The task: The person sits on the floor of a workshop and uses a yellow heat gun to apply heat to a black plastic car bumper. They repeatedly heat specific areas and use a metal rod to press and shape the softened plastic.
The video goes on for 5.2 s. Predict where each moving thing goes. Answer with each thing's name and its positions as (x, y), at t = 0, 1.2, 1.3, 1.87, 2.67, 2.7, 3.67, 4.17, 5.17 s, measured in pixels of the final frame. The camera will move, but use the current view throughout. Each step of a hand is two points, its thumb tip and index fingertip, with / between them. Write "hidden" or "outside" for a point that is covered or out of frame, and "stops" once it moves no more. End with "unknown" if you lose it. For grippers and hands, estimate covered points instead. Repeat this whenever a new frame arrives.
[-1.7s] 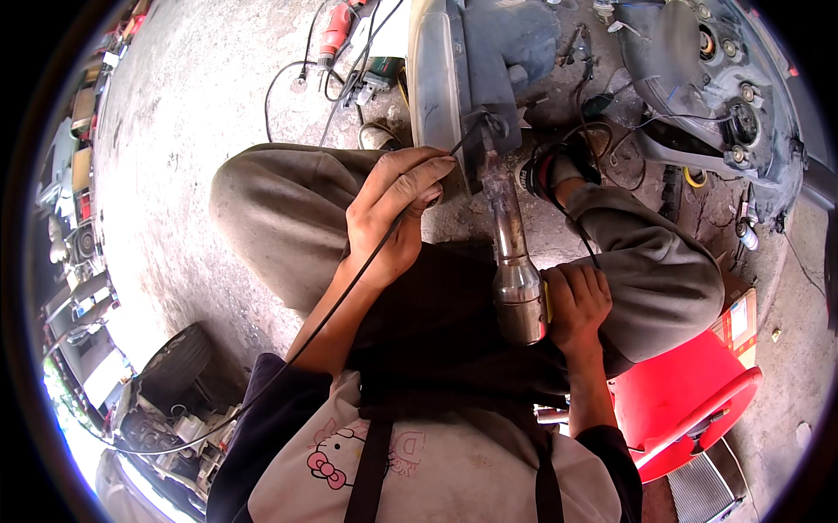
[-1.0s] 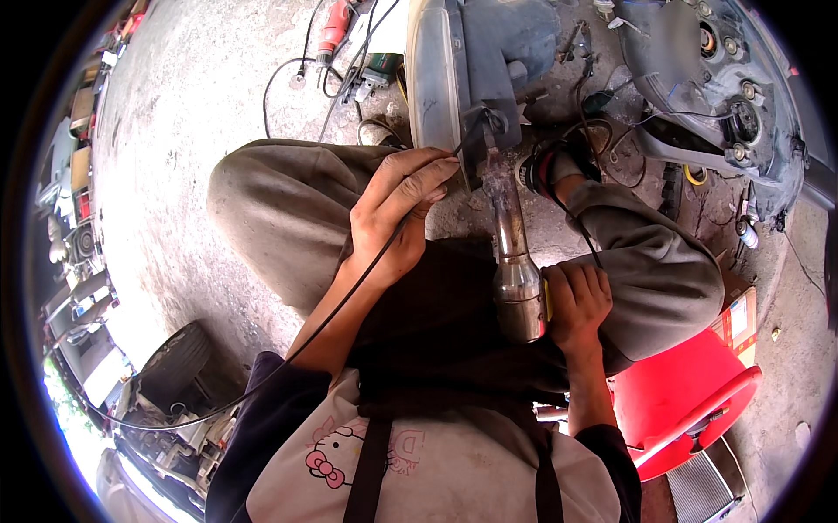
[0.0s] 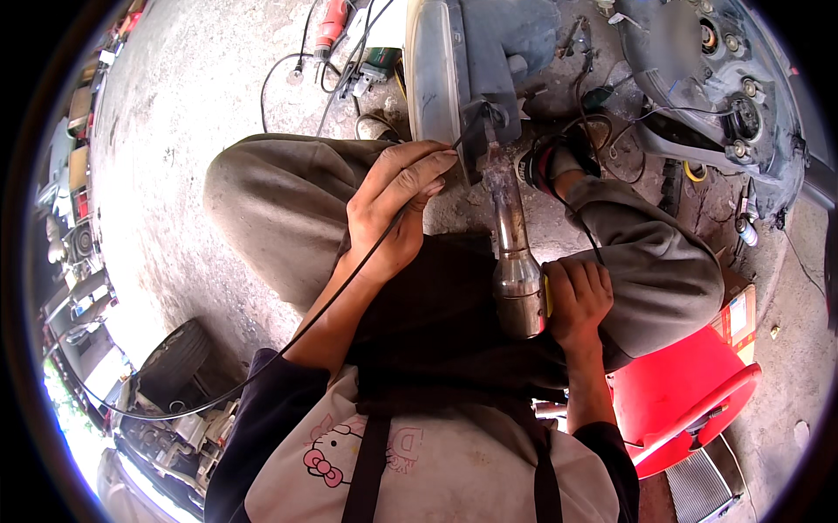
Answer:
yellow heat gun with metal nozzle: (519, 276) (525, 275) (525, 275) (524, 275) (539, 276) stops
long thin black welding rod: (280, 354) (280, 350) (278, 347) (268, 327) (271, 289) stops
right hand: (548, 281)/(553, 264) (556, 280)/(559, 262) (555, 280)/(559, 262) (555, 279)/(559, 262) (571, 280)/(575, 262) stops

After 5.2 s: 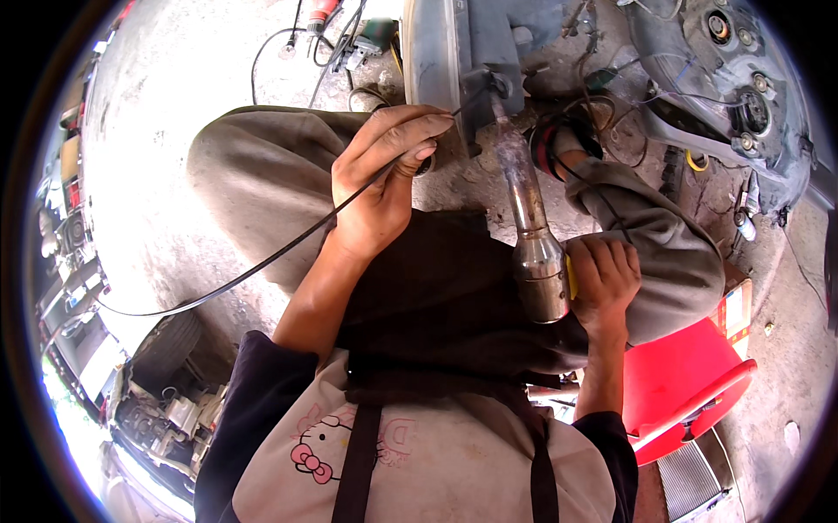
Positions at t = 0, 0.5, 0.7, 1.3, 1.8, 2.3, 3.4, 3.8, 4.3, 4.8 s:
long thin black welding rod: (258, 271) (259, 271) (259, 270) (262, 281) (268, 293) (269, 291) (274, 295) (274, 292) (277, 298) (284, 320)

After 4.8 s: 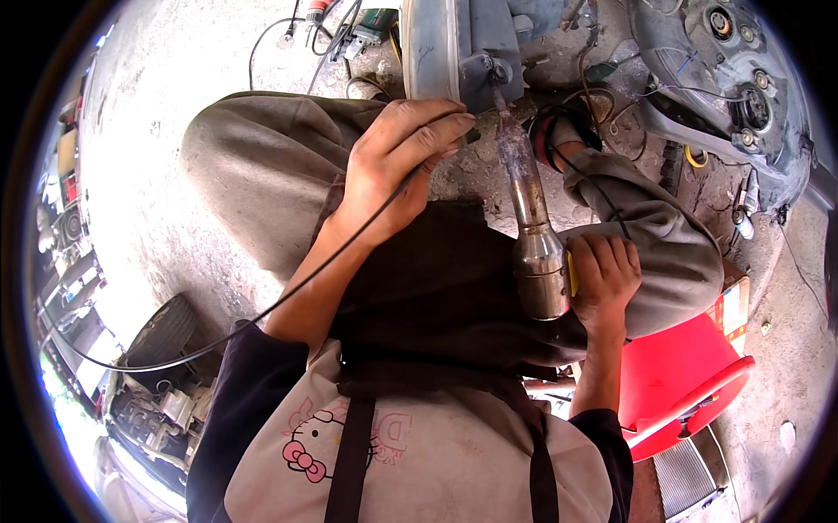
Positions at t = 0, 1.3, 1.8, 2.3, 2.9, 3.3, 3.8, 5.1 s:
long thin black welding rod: (275, 306) (287, 340) (281, 349) (282, 345) (277, 343) (276, 340) (267, 324) (261, 316)
left hand: (446, 140)/(469, 117) (415, 176)/(445, 158) (416, 171)/(447, 156) (415, 171)/(448, 155) (420, 172)/(458, 151) (417, 170)/(455, 149) (423, 156)/(449, 149) (424, 150)/(443, 146)

